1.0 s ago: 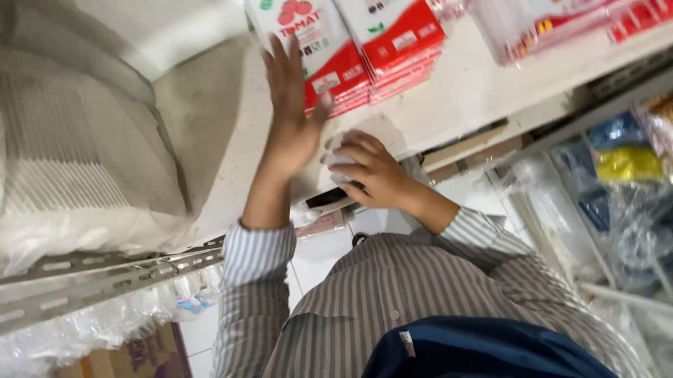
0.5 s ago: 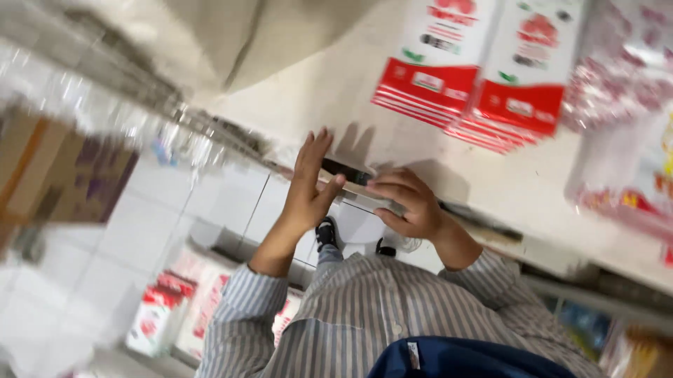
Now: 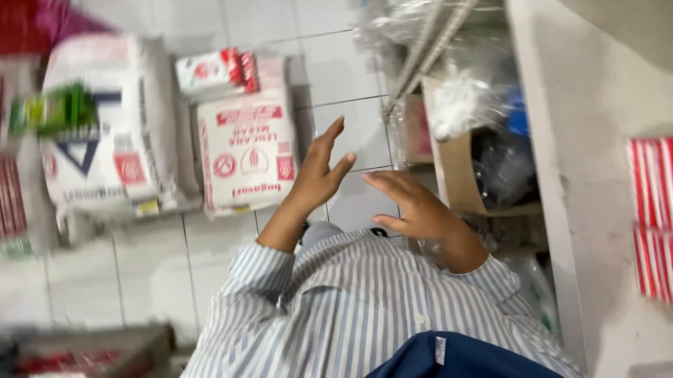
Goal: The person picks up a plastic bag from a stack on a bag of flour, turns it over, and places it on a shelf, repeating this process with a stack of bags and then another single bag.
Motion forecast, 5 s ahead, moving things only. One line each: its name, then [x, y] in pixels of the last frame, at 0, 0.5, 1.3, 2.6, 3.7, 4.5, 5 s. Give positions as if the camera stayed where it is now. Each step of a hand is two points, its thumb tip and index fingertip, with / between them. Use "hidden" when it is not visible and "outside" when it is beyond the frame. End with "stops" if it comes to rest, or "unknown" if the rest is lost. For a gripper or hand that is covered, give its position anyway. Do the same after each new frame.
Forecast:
white and red Tomat plastic bag pack: [208, 71] [208, 71] [208, 71] [182, 66] outside outside outside
left hand: [356, 158]/[343, 118] [200, 159]/[180, 131] [150, 106]/[141, 103] [200, 123]/[208, 129] outside outside [414, 15]/outside
right hand: [380, 215]/[373, 175] [262, 177]/[245, 147] [239, 88]/[244, 83] [229, 84]/[230, 82] [44, 92]/outside outside outside

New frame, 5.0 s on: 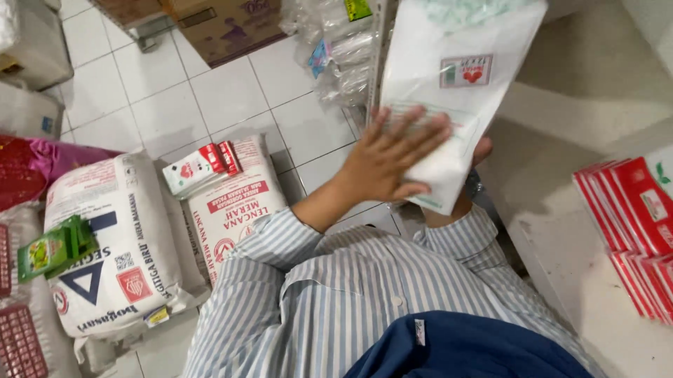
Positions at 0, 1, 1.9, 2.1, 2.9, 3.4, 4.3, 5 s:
white and red Tomat plastic bag pack: [457, 94] outside outside outside hidden hidden hidden hidden
stack of white and red Tomat plastic bag packs: [195, 170] [195, 170] [195, 170] [195, 170] [195, 170] [195, 170] [195, 170] [217, 190]
left hand: [433, 192]/[454, 140] [659, 100]/[666, 111] outside outside [338, 169]/[349, 190] [187, 247]/[204, 243] [214, 251]/[225, 245] [256, 244]/[264, 239]
right hand: [495, 138]/[420, 85] [656, 174]/outside outside outside [431, 211]/[410, 190] [308, 213]/[290, 197] [266, 189]/[267, 184] [259, 185]/[258, 183]

